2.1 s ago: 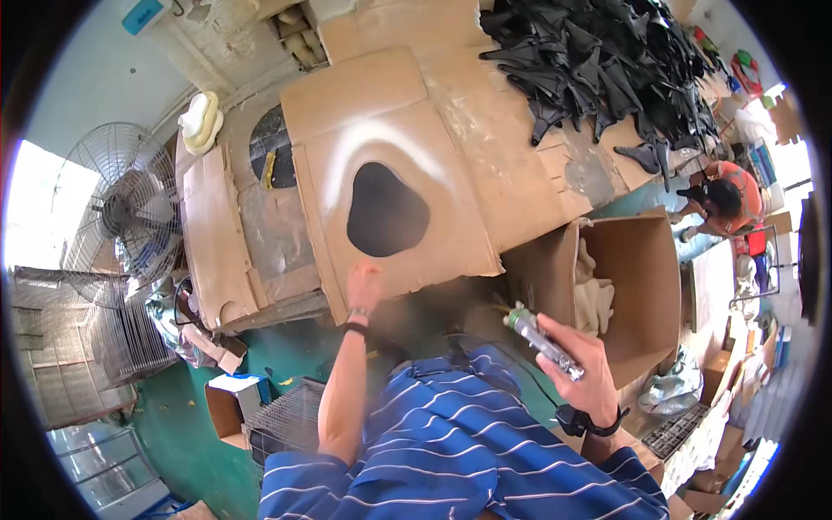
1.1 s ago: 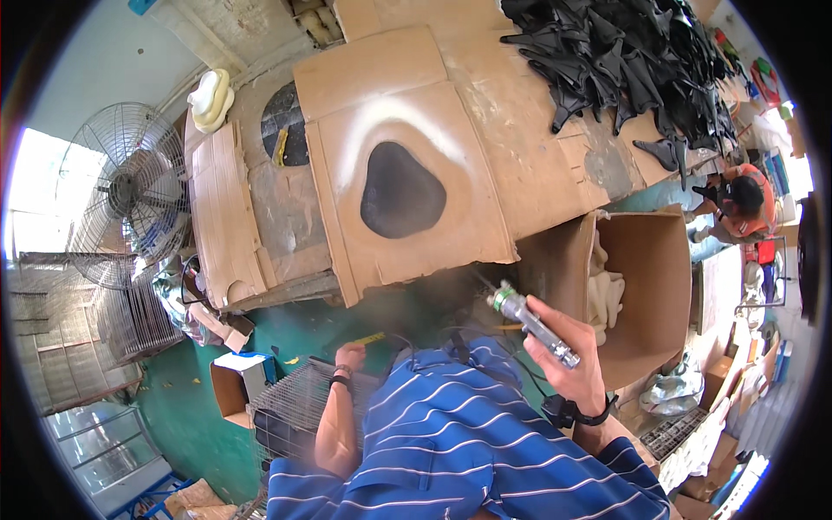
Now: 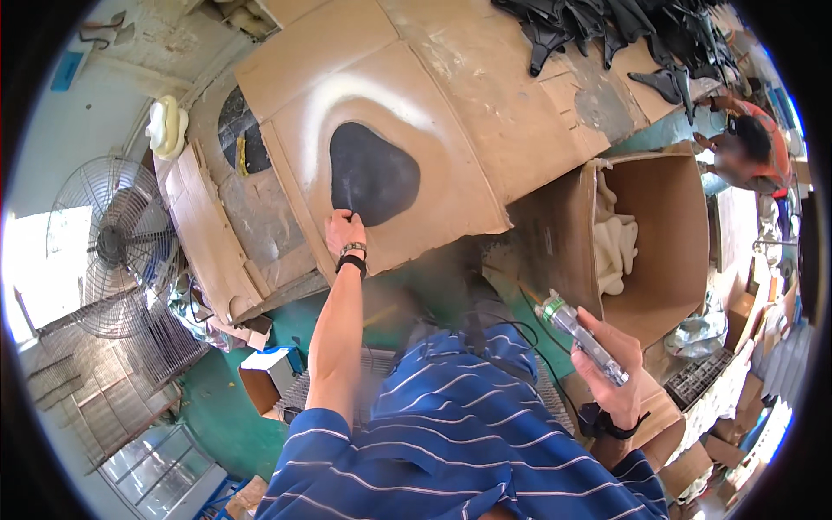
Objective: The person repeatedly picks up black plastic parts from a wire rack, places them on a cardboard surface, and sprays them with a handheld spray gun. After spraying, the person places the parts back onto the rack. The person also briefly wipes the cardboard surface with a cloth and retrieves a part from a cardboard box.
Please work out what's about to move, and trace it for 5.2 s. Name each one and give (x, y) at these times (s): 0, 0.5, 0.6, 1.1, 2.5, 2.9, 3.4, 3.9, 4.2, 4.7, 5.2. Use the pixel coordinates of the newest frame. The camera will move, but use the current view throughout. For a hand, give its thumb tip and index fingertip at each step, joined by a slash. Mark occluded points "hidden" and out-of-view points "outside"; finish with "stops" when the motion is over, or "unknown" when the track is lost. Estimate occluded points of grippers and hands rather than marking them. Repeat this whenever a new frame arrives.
metal spray gun: (578, 335) (499, 287) (488, 275) (381, 226) (404, 298) (377, 330) (382, 361) (474, 349) (527, 335) (508, 344) (529, 366)
black saddle-shaped cover piece: (372, 174) (350, 148) (317, 136) (317, 157) (315, 502) (343, 490) (331, 495) hidden hidden hidden hidden
black saddle-shaped cover piece: hidden (373, 179) (373, 179) (373, 179) (373, 179) (373, 179) (373, 179) (373, 179) (368, 175) (366, 175) (356, 185)
left hand: (355, 216)/(346, 214) (320, 171)/(321, 162) (302, 163)/(302, 144) (311, 176)/(312, 159) (338, 498)/(337, 497) (380, 490)/(384, 484) (317, 378)/(311, 373) (396, 251)/(387, 227) (397, 225)/(385, 204) (383, 229)/(377, 206) (382, 233)/(370, 199)
right hand: (578, 354)/(583, 311) (508, 306)/(497, 262) (497, 295)/(481, 253) (398, 239)/(381, 207) (419, 308)/(386, 283) (388, 343)/(360, 318) (394, 369)/(362, 340) (482, 364)/(476, 313) (528, 352)/(530, 298) (518, 367)/(512, 316) (526, 383)/(531, 337)

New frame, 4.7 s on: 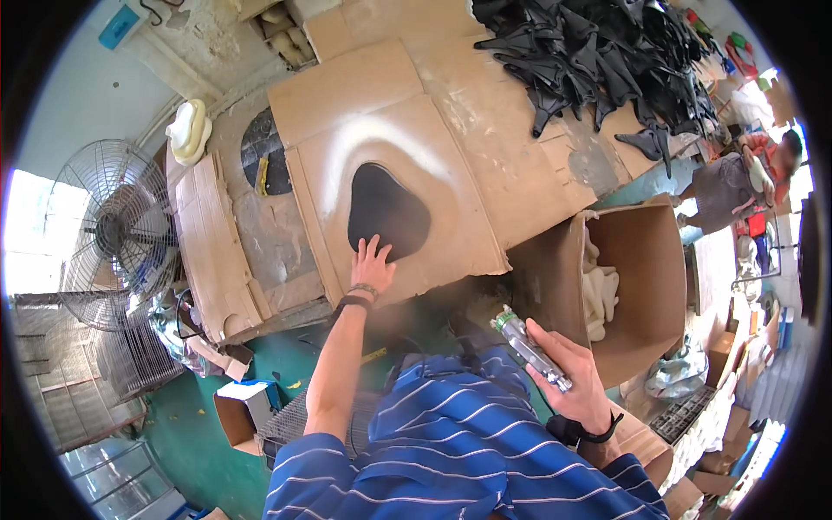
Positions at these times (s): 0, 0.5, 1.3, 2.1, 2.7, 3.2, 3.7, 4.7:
metal spray gun: (528, 347) (542, 366) (509, 331) (535, 347) (565, 360) (568, 332) (512, 305) (411, 221)
black saddle-shaped cover piece: (386, 213) (381, 218) (379, 220) (379, 220) (389, 219) (403, 210) (341, 201) (301, 333)
left hand: (391, 267)/(388, 245) (390, 270)/(383, 237) (340, 349)/(332, 339) (359, 357)/(356, 350) (360, 262)/(352, 258) (363, 244)/(356, 240) (307, 250)/(308, 226) (300, 384)/(287, 357)
right hand: (534, 370)/(533, 320) (545, 378)/(549, 335) (516, 351)/(515, 308) (532, 369)/(535, 328) (562, 381)/(563, 342) (561, 355)/(564, 318) (517, 327)/(507, 291) (418, 234)/(410, 225)

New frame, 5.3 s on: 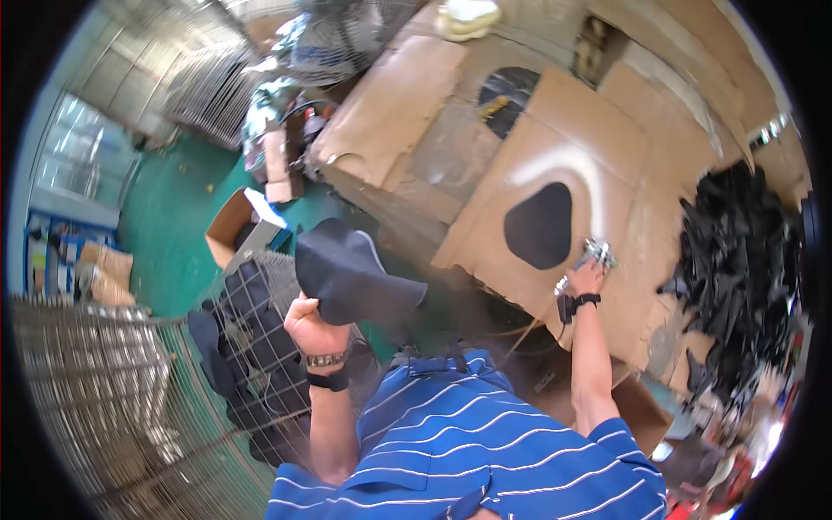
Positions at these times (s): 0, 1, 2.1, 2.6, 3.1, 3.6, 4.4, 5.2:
black saddle-shaped cover piece: (351, 276) (220, 379) (244, 420) (244, 420) hidden hidden hidden hidden
black saddle-shaped cover piece: (539, 227) (411, 292) (397, 307) (330, 309) (457, 297) (591, 311) (548, 227) (546, 224)
left hand: (311, 300)/(317, 265) (231, 405)/(221, 388) (255, 424)/(250, 437) (298, 317)/(326, 296) (452, 315)/(453, 300) (534, 357)/(558, 349) (527, 229)/(516, 220) (505, 224)/(500, 206)
right hand: (573, 271)/(599, 255) (416, 283)/(413, 284) (399, 302)/(407, 302) (348, 301)/(349, 296) (464, 298)/(451, 282) (600, 289)/(587, 265) (545, 267)/(542, 264) (531, 265)/(528, 267)

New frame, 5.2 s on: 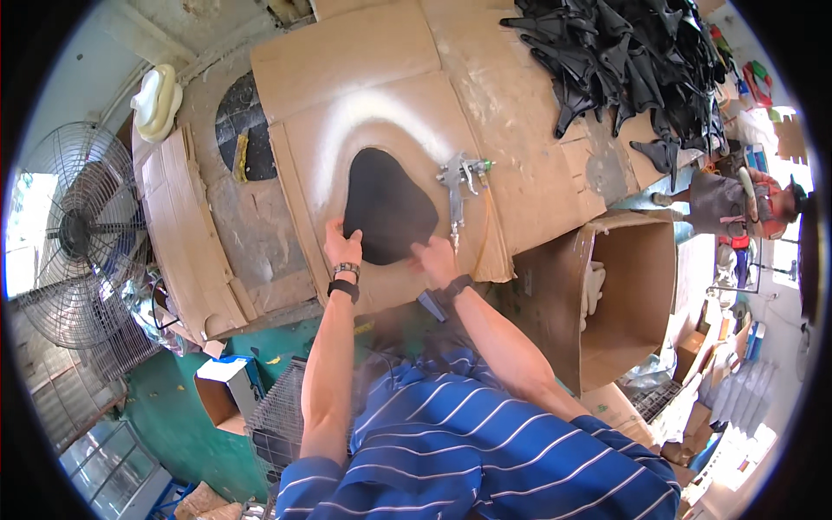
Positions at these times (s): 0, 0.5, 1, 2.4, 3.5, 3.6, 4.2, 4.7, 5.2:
metal spray gun: (458, 179) (459, 176) (457, 174) (539, 398) (548, 411) (558, 410) (576, 406) (577, 381) (551, 348)
black saddle-shaped cover piece: (387, 208) (395, 206) (402, 207) (395, 229) (395, 229) (395, 229) (398, 220) (396, 213) (394, 209)
left hand: (359, 231)/(340, 220) (361, 234)/(357, 219) (386, 266)/(393, 253) (341, 376)/(348, 370) (351, 361)/(357, 355) (351, 357)/(358, 351) (358, 253)/(350, 247) (361, 249)/(351, 244) (355, 224)/(354, 221)
right hand: (414, 246)/(414, 247) (456, 211)/(473, 188) (452, 213)/(465, 194) (531, 426)/(546, 390) (541, 433)/(555, 401) (546, 433)/(559, 401) (568, 424)/(580, 391) (573, 400)/(585, 362) (552, 369)/(558, 332)

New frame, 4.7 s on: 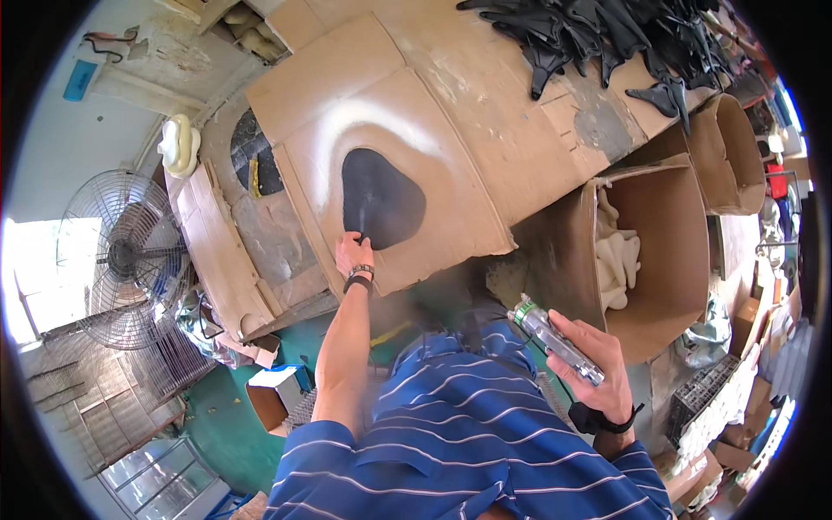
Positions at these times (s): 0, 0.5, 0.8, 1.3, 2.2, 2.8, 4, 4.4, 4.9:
metal spray gun: (555, 339) (524, 304) (509, 285) (433, 287) (362, 444) (369, 443) (486, 254) (518, 292) (509, 325)
black saddle-shaped cover piece: (381, 199) (378, 196) (325, 191) (310, 404) outside (449, 516) hidden hidden hidden
left hand: (366, 241)/(357, 237) (354, 217)/(354, 215) (323, 214)/(323, 199) (317, 413)/(297, 395) outside (435, 491)/(438, 487) (411, 381)/(412, 379) (372, 336)/(374, 333) (390, 358)/(389, 354)
right hand: (550, 362)/(553, 312) (524, 327)/(519, 281) (515, 306)/(502, 264) (444, 302)/(441, 294) (374, 451)/(367, 440) (379, 450)/(362, 438) (485, 271)/(476, 236) (515, 312)/(512, 264) (511, 343)/(501, 300)

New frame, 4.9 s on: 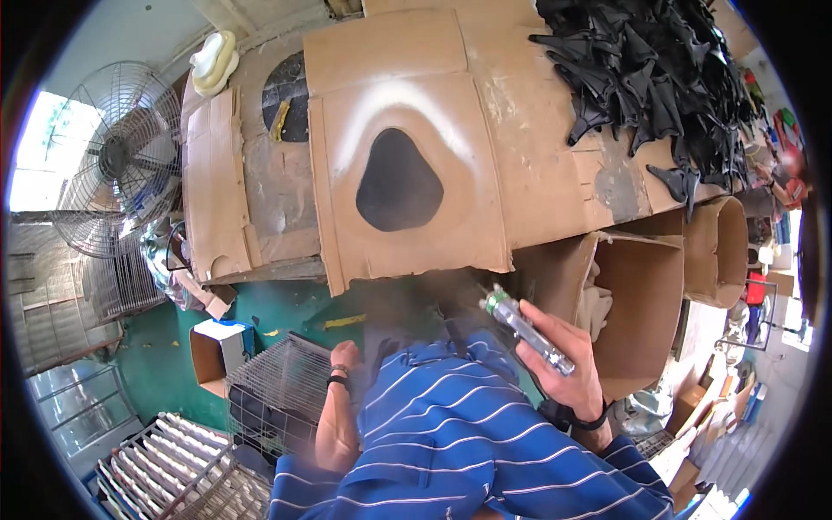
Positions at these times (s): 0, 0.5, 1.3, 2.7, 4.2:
metal spray gun: (526, 330) (535, 368) (513, 380) (519, 171) (501, 166)
black saddle-shaped cover piece: (398, 183) (398, 183) (398, 183) (398, 183) (335, 168)
left hand: (353, 343)/(352, 339) (336, 326)/(337, 323) (338, 329)/(339, 327) (347, 248)/(339, 244) (321, 205)/(316, 213)
right hand: (523, 348)/(527, 305) (524, 384)/(539, 349) (501, 396)/(516, 362) (513, 195)/(527, 166) (494, 204)/(505, 170)

